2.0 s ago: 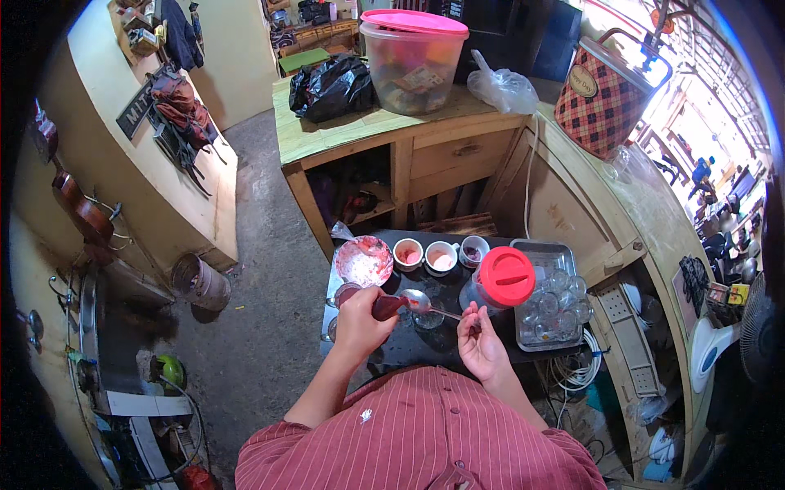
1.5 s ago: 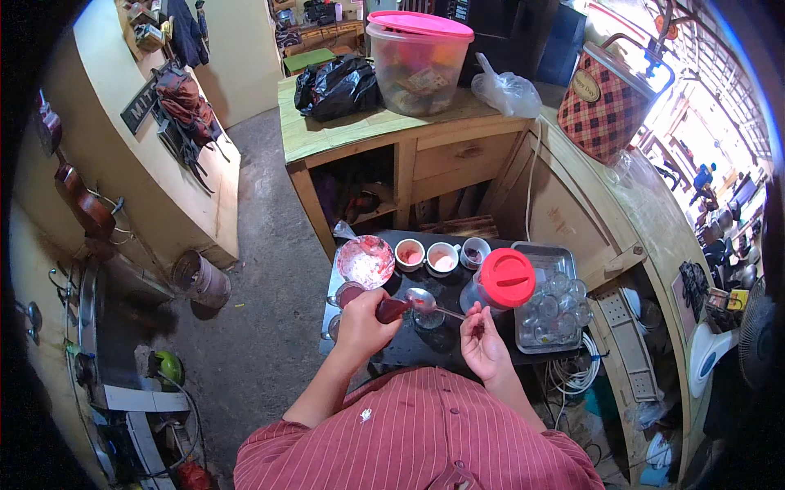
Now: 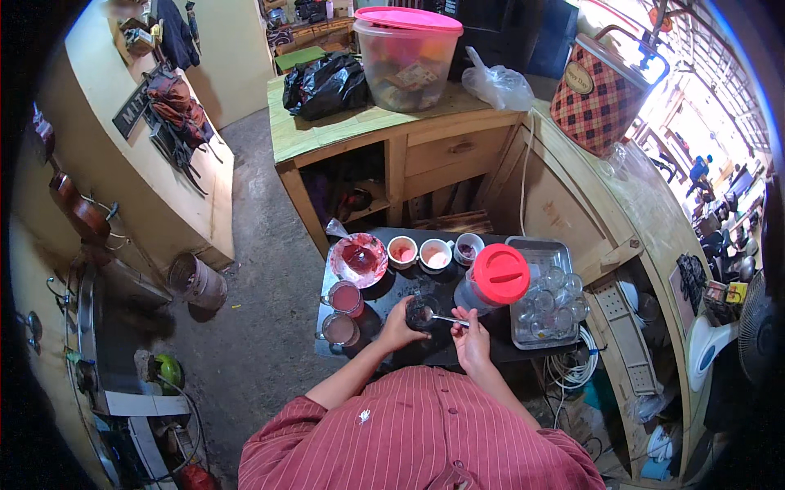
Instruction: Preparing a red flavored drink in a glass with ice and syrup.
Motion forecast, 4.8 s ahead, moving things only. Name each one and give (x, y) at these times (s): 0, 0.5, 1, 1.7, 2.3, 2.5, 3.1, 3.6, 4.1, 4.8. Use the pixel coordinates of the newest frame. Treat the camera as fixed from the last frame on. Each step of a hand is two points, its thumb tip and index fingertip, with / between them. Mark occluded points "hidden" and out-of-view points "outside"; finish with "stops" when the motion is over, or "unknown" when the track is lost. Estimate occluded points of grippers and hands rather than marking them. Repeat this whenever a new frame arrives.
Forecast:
long metal spoon: (446, 318) (446, 322) (451, 311) (471, 331) (502, 346) (513, 352) (554, 370) (572, 347) (600, 341) (623, 315)
clear patterned glass mug: (421, 314) (438, 309) (439, 299) (440, 307) (454, 313) (471, 325) (518, 356) (530, 325) (547, 319) (553, 310)
left hand: (427, 334)/(413, 297) (450, 322)/(434, 284) (450, 310)/(423, 274) (451, 322)/(426, 279) (471, 341)/(452, 287) (478, 358)/(468, 296) (500, 405)/(532, 331) (527, 364)/(532, 291) (545, 350)/(550, 291) (557, 335)/(555, 281)
right hand: (476, 308)/(459, 309) (468, 309)/(455, 319) (504, 292)/(481, 316) (496, 325)/(476, 326) (493, 340)/(493, 324) (515, 367)/(520, 341) (576, 363)/(563, 336) (579, 381)/(582, 351) (652, 304)/(610, 332) (635, 334)/(623, 318)

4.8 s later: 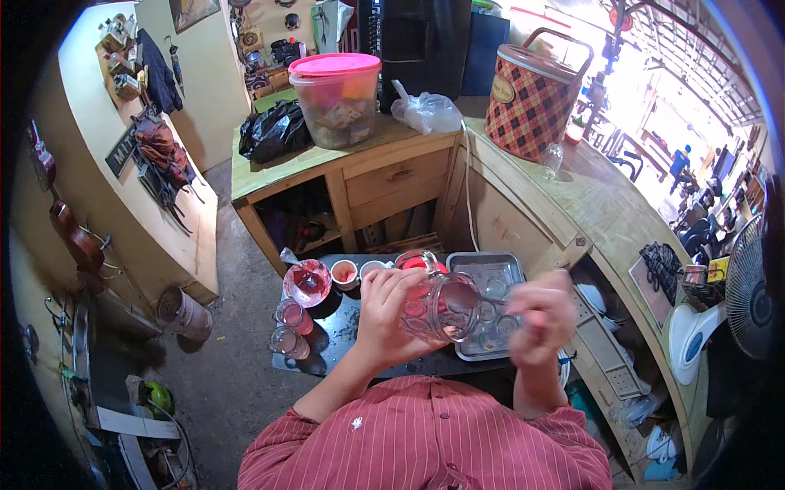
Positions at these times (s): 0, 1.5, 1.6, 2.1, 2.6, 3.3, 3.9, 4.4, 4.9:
long metal spoon: (489, 300) (441, 353) (449, 368) (457, 366) (478, 328) (486, 284) (481, 257) (489, 276) (477, 290)
clear patterned glass mug: (439, 306) (402, 308) (402, 307) (418, 313) (434, 294) (446, 323) (440, 342) (446, 337) (452, 341)
left hand: (451, 332)/(428, 275) (445, 315)/(392, 272) (447, 311)/(396, 265) (454, 322)/(397, 298) (451, 306)/(417, 262) (440, 340)/(460, 289) (388, 330)/(463, 308) (426, 309)/(475, 311) (420, 305)/(468, 294)
right hand: (502, 319)/(499, 306) (463, 392)/(463, 362) (469, 398)/(471, 371) (451, 393)/(455, 364) (485, 350)/(483, 331) (507, 275)/(498, 273) (506, 226)/(484, 224) (481, 237)/(463, 226) (482, 248)/(472, 246)

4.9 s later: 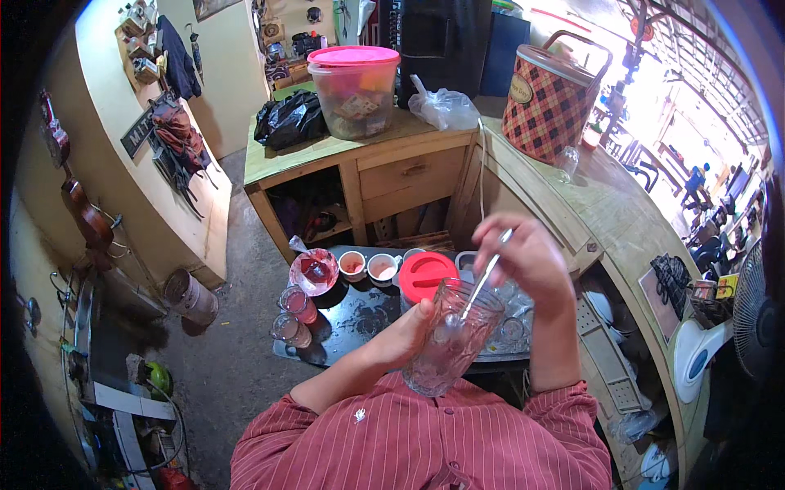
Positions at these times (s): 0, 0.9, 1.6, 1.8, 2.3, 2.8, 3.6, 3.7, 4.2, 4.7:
long metal spoon: (480, 285) (500, 245) (476, 334) (464, 356) (463, 395) (448, 386) (470, 276) (451, 287) (451, 317) (461, 313)
clear patterned glass mug: (451, 337) (444, 324) (438, 310) (430, 307) (407, 317) (410, 313) (428, 309) (431, 324) (431, 353) (441, 348)
left hand: (419, 297)/(471, 290) (448, 357)/(457, 295) (458, 340)/(427, 270) (451, 326)/(420, 279) (449, 333)/(382, 307) (444, 317)/(378, 294) (434, 349)/(435, 271) (413, 363)/(448, 286) (425, 350)/(463, 297) (394, 362)/(463, 322)
right hand: (486, 241)/(476, 240) (521, 236)/(518, 223) (488, 330)/(500, 315) (470, 370)/(482, 350) (464, 422)/(465, 391) (449, 417)/(447, 387) (488, 289)/(482, 265) (468, 289)/(457, 273) (477, 290)/(470, 284) (484, 292)/(468, 288)

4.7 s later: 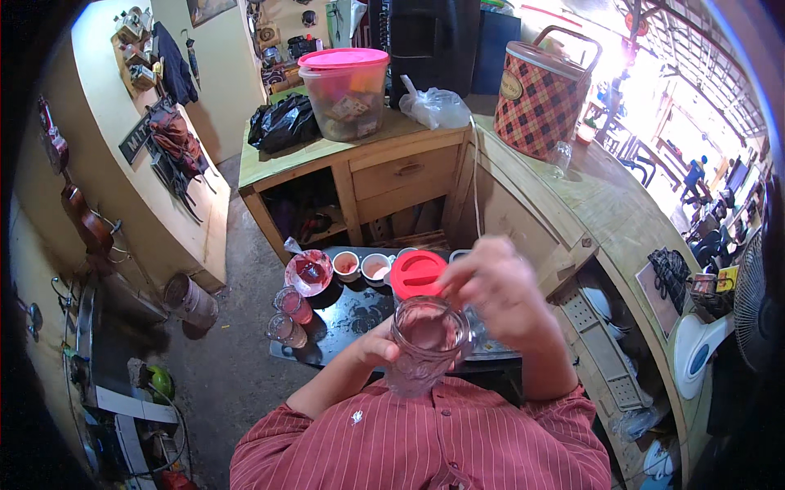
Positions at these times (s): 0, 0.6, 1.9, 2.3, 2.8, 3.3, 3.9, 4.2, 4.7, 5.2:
long metal spoon: (442, 307) (437, 325) (395, 279) (371, 294) (369, 326) (394, 320) (378, 297) (368, 267) (361, 252) (419, 219)
clear patterned glass mug: (426, 343) (415, 313) (368, 301) (360, 312) (356, 317) (361, 324) (351, 314) stops
left hand: (378, 357)/(450, 318) (431, 346)/(406, 277) (384, 334)/(373, 285) (371, 337)/(359, 300) (366, 337)/(352, 304) (373, 342)/(359, 310) (332, 345)/(330, 320) (334, 352)/(334, 332) (336, 361)/(337, 343) (342, 377)/(344, 359)
right hand: (464, 286)/(448, 282) (451, 329)/(444, 316) (425, 282)/(417, 274) (382, 292)/(379, 291) (373, 314)/(366, 321) (427, 304)/(415, 308) (413, 298)/(401, 300) (373, 274)/(370, 271) (367, 255)/(363, 250) (424, 199)/(423, 202)

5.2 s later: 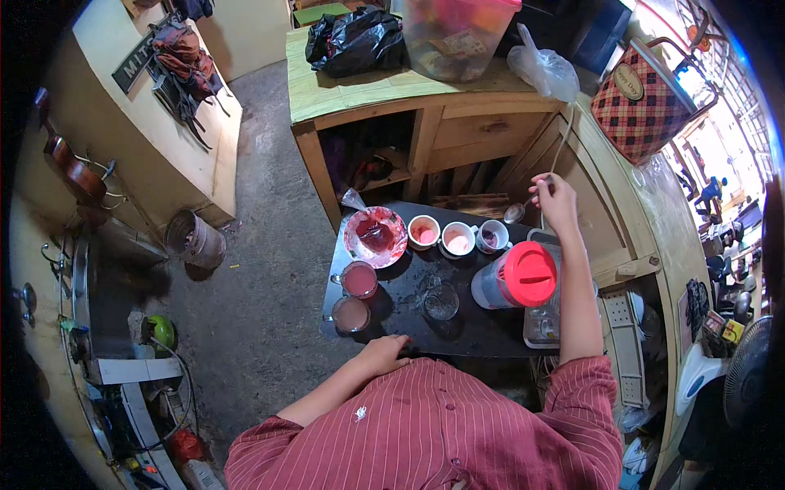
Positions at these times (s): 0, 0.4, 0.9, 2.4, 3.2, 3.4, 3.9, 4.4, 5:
long metal spoon: (529, 201) (512, 217) (495, 226) (492, 229) (503, 227) (502, 227) (503, 229) (521, 227) (496, 273)
right hand: (540, 181)/(535, 183) (516, 198)/(514, 199) (498, 221)/(494, 215) (492, 225)/(489, 222) (507, 216)/(502, 218) (511, 216)/(505, 218) (508, 214)/(504, 218) (537, 213)/(531, 214) (527, 271)/(521, 269)

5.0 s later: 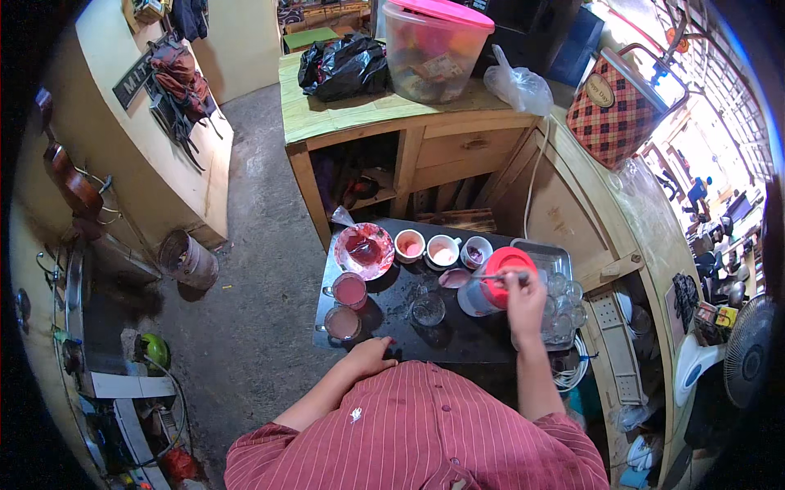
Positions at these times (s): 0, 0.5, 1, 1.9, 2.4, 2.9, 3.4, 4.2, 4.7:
long metal spoon: (478, 277) (449, 317) (457, 317) (454, 314) (448, 320) (545, 319) (555, 291) (487, 255) (483, 262)
plastic pitcher with red lid: (497, 283) (497, 283) (497, 283) (497, 283) (497, 283) (500, 280) (488, 296) (479, 320) (480, 318)
left hand: (395, 364)/(392, 341) (397, 350)/(394, 327) (406, 337)/(407, 313) (412, 337)/(418, 327) (415, 324)/(415, 314) (497, 308)/(491, 263) (497, 324)/(525, 271) (497, 342)/(522, 291) (498, 342)/(522, 291)
right hand: (508, 273)/(501, 272) (466, 330)/(462, 325) (475, 329)/(473, 323) (470, 326)/(468, 319) (466, 334)/(463, 328) (559, 332)/(555, 326) (575, 305)/(571, 298) (492, 260)/(488, 255) (491, 265)/(487, 262)

